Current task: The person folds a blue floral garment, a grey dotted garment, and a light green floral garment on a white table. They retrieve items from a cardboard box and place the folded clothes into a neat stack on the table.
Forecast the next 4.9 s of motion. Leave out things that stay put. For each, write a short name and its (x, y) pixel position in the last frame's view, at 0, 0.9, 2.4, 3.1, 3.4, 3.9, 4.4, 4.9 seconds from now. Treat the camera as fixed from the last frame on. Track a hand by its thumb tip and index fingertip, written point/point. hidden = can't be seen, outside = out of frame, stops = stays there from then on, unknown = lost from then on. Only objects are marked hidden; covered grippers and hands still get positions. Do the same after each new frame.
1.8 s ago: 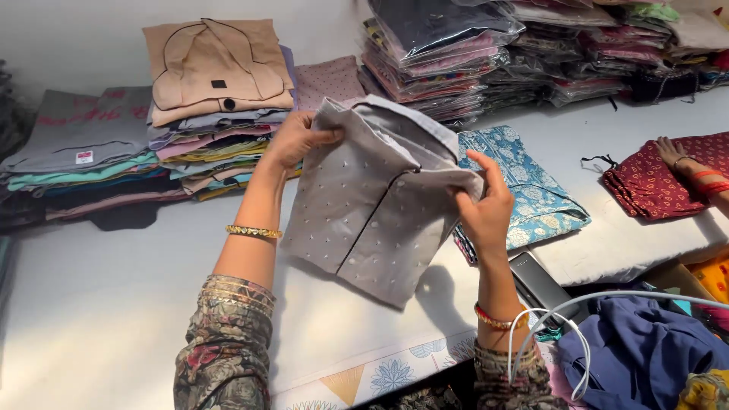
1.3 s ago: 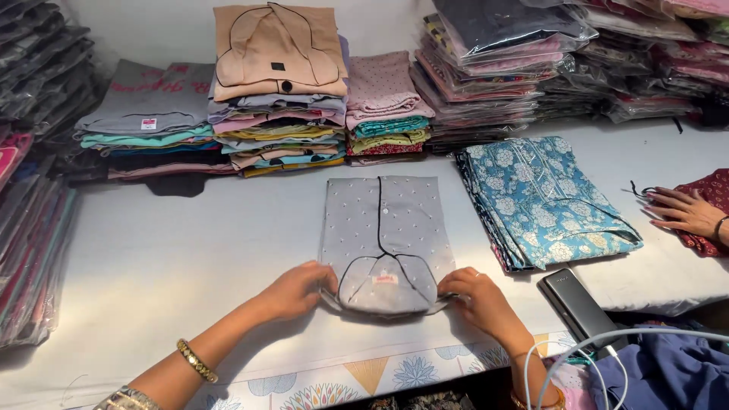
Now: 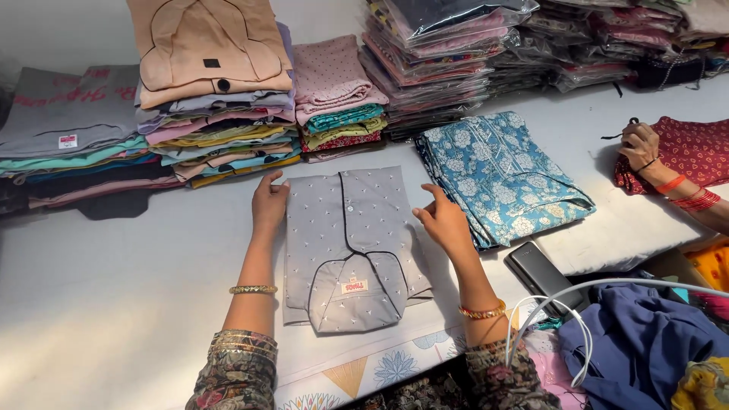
grey dotted shirt with black piping: (353, 248) (351, 248) (344, 250) (349, 257) (439, 233) (500, 173) (506, 169) (508, 167)
left hand: (291, 188)/(282, 175) (288, 184)/(268, 168) (289, 273)/(274, 238) (301, 252)/(304, 239) (368, 207)/(378, 189) (465, 199)/(457, 185) (472, 204)/(452, 188) (446, 166)/(437, 140)
right hand: (414, 214)/(425, 189) (399, 188)/(392, 173) (413, 260)/(426, 235) (404, 246)/(395, 216) (487, 201)/(472, 168) (552, 179)/(564, 164) (557, 174)/(566, 160) (561, 175)/(560, 162)

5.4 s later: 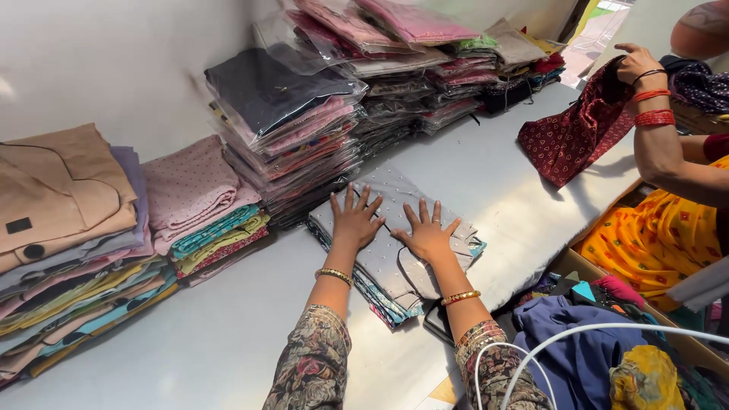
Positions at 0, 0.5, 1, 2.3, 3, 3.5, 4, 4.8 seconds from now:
grey dotted shirt with black piping: (396, 225) (398, 222) (383, 265) stops
left hand: (385, 218)/(382, 196) (377, 224)/(366, 200) outside/(208, 364) unknown
right hand: (392, 232)/(404, 204) (392, 228)/(409, 201) (371, 234)/(375, 204) outside outside outside (209, 383)/(198, 349) (223, 383)/(190, 387)

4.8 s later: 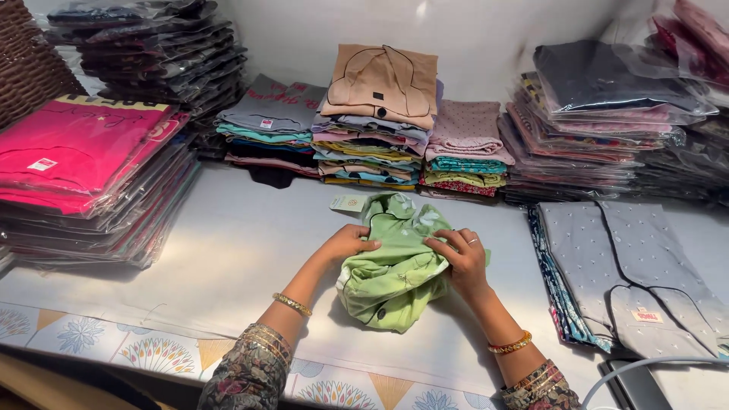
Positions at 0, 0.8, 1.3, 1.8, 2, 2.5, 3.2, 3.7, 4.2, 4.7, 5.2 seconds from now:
light green floral shirt: (395, 262) (377, 222) (386, 181) (384, 256) (380, 256) (381, 251) (382, 259) (384, 259) (391, 239) (387, 189) (411, 176)
left hand: (376, 233)/(375, 232) (278, 136)/(278, 130) (266, 200)/(269, 189) (322, 250)/(329, 232) (347, 231)/(341, 209) (287, 222)/(291, 224) (272, 211)/(290, 188) (277, 282)/(274, 248) (269, 239)/(272, 233) (197, 119)/(202, 89) (270, 68)/(276, 43)
right hand: (438, 254)/(428, 237) (521, 213)/(532, 203) (555, 253)/(544, 235) (477, 298)/(473, 270) (456, 300)/(457, 267) (502, 328)/(505, 311) (533, 282)/(532, 273) (526, 330)/(526, 280) (534, 289)/(540, 250) (682, 202)/(704, 185) (638, 130)/(645, 115)

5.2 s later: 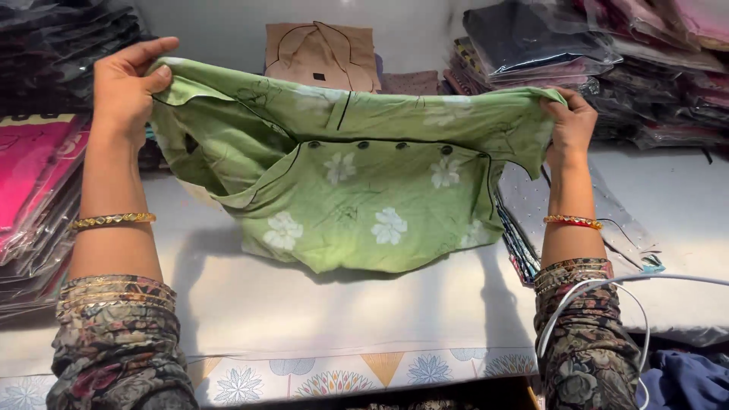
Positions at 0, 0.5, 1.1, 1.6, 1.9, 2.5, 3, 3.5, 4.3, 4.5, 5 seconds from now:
light green floral shirt: (353, 171) (345, 193) (332, 258) (330, 259) (330, 257) (331, 263) (321, 258) (328, 262) (327, 262) (327, 260) (333, 270)
left hand: (173, 71)/(174, 41) (157, 219)/(173, 197) (207, 294)/(210, 275) (226, 276)/(236, 259) (213, 262)/(222, 233) (208, 301)/(198, 257) (245, 308)/(247, 261) (242, 317)/(245, 268) (198, 287)/(196, 287) (192, 288)/(187, 275) (158, 363)/(175, 339)
right hand: (548, 100)/(551, 86) (515, 212)/(510, 201) (467, 281)/(466, 268) (445, 288)/(444, 270) (465, 251)/(467, 252) (472, 265)/(481, 255) (481, 297)/(472, 287) (482, 276)/(473, 269) (491, 242)/(490, 242) (508, 249)/(505, 252) (554, 301)/(545, 304)

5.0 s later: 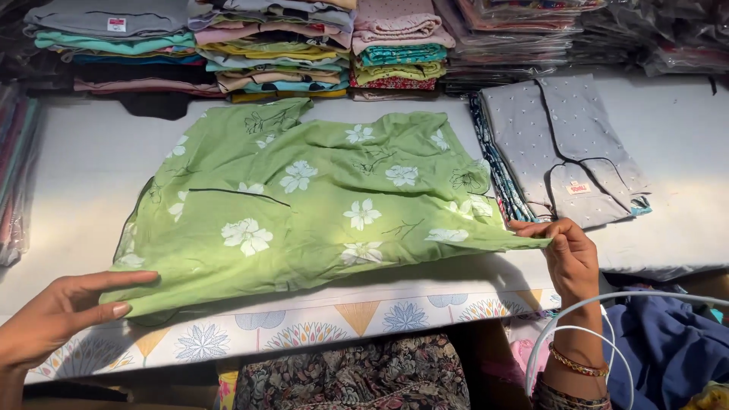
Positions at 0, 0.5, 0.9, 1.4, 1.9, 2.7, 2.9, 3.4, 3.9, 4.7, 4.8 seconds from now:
light green floral shirt: (319, 205) (323, 226) (316, 225) (317, 216) (316, 223) (306, 209) (306, 211) (309, 208) (308, 206) (316, 199) (317, 199)
left hand: (131, 306)/(147, 280) (146, 218)/(155, 202) (210, 133)/(188, 110) (177, 120)/(170, 92) (288, 137)/(290, 108) (462, 174)/(476, 172) (466, 192)/(476, 182) (482, 191)/(498, 184) (434, 169)/(444, 175) (444, 100)/(442, 99) (439, 106)/(439, 100)
right hand: (555, 235)/(544, 238) (480, 180)/(477, 172) (429, 125)/(437, 108) (447, 92)/(451, 81) (447, 155)/(460, 116) (488, 218)/(492, 194) (475, 216)/(485, 188) (486, 209)/(497, 187) (485, 207)/(488, 188) (487, 212)/(487, 199) (487, 213)/(489, 197)

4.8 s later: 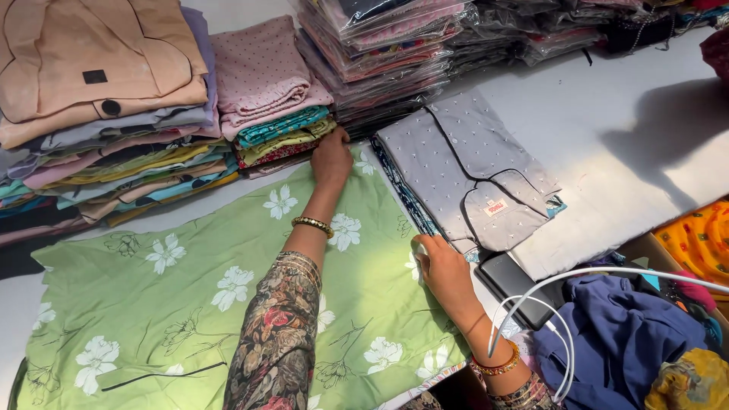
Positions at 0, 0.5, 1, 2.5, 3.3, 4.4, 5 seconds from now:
light green floral shirt: (237, 294) (239, 307) (246, 328) (232, 304) (226, 316) (224, 334) (222, 335)
left hand: (347, 145)/(345, 140) (371, 259)/(376, 249) outside/(189, 375) outside/(27, 392) outside (81, 364)/(78, 353) outside
right hand: (420, 256)/(416, 239) (453, 322)/(450, 306) (445, 347)/(450, 332) (434, 286)/(434, 249) (451, 301)/(446, 273) (314, 363)/(284, 325) (222, 397)/(205, 398)

